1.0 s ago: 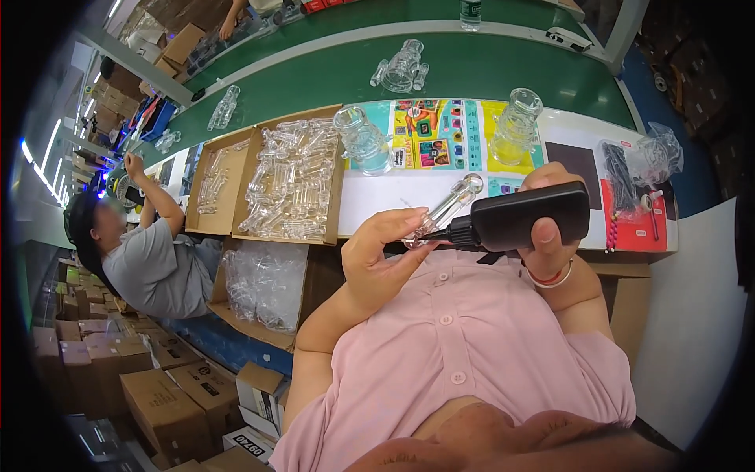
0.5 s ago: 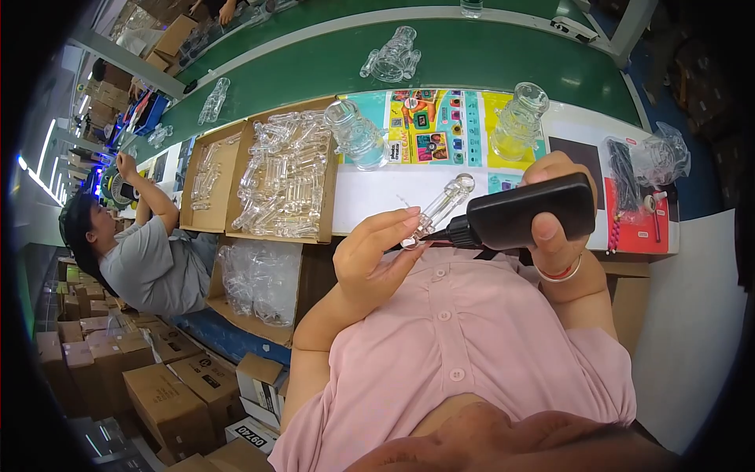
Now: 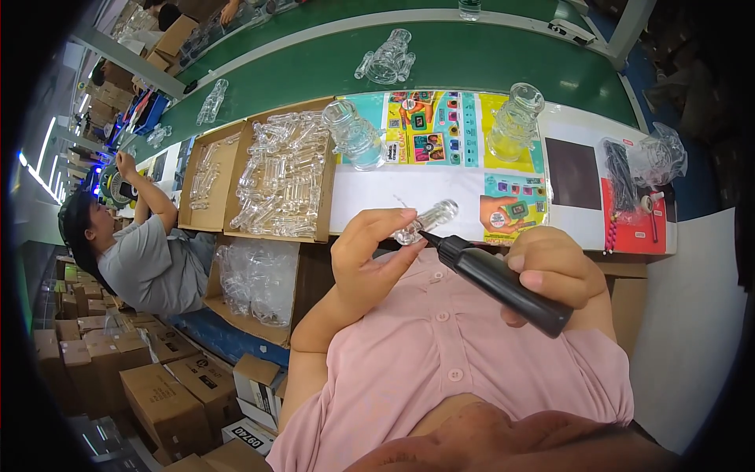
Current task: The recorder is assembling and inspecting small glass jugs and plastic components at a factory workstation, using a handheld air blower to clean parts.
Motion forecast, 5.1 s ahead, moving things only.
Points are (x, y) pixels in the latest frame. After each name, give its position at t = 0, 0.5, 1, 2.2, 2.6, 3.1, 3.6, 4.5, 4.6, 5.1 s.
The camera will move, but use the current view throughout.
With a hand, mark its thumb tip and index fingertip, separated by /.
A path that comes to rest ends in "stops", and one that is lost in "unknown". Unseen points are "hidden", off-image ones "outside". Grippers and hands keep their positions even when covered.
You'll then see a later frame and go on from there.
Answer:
black squeeze bottle with nozzle: (501, 283) (513, 282) (487, 287) (561, 159) (549, 155) (539, 161) (537, 169) (556, 172) (555, 174) (544, 165)
small clear plastic rod part: (426, 222) (414, 236) (430, 216) hidden (403, 158) stops
small clear plastic rod part: hidden hidden hidden hidden hidden (346, 202) (436, 202) (472, 253) (462, 245) (417, 192)
left hand: (416, 243)/(410, 214) (422, 256)/(413, 219) (422, 237)/(401, 209) (419, 179)/(417, 162) (251, 216)/(250, 206) (348, 194)/(335, 180) (426, 217)/(417, 189) (464, 263)/(476, 218) (458, 258)/(469, 224) (418, 215)/(409, 173)
right hand: (498, 318)/(526, 277) (511, 317)/(542, 281) (501, 291)/(512, 294) (583, 148)/(572, 141) (570, 143)/(559, 138) (564, 144)/(548, 139) (572, 153)/(545, 141) (590, 160)/(566, 144) (590, 161)/(567, 147) (576, 150)/(553, 138)

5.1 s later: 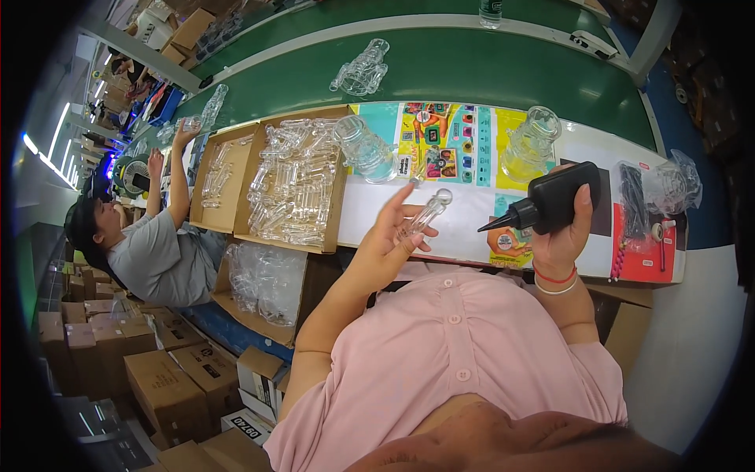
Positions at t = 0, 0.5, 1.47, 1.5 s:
black squeeze bottle with nozzle: (554, 198) (533, 202) (534, 232) (534, 231)
small clear plastic rod part: (425, 215) (445, 217) (456, 228) (457, 228)
left hand: (424, 238)/(418, 194) (438, 235)/(434, 208) (448, 255)/(435, 230) (448, 256)/(436, 231)
right hand: (589, 186)/(567, 170) (569, 198)/(541, 172) (550, 244)/(552, 199) (551, 241)/(551, 198)

